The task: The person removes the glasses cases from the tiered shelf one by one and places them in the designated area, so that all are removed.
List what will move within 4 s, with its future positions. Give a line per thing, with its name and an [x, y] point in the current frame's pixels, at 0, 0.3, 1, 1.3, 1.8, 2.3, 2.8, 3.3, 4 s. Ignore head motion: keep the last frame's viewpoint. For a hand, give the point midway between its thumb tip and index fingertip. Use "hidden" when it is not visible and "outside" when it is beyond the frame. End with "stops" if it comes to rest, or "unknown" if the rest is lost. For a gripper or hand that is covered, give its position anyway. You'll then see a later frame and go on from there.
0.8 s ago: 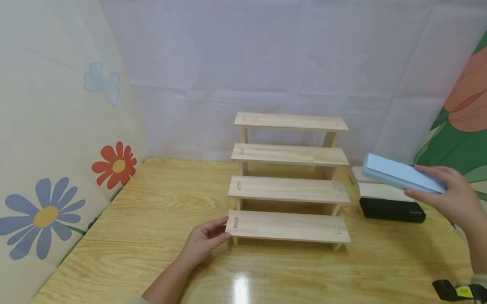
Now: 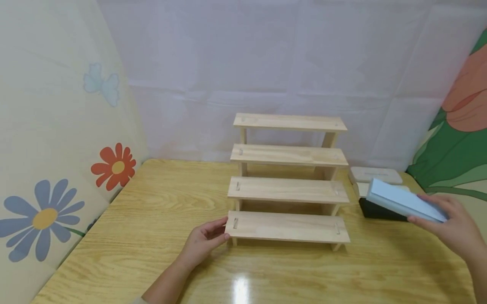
light blue glasses case: [406, 201] [405, 208] [403, 225] [402, 230] [401, 234] [399, 236] [399, 237] [399, 236] [403, 232]
right hand: [395, 203] [395, 210] [393, 225] [391, 228] [389, 232] [387, 233] [386, 234] [389, 232] [400, 227]

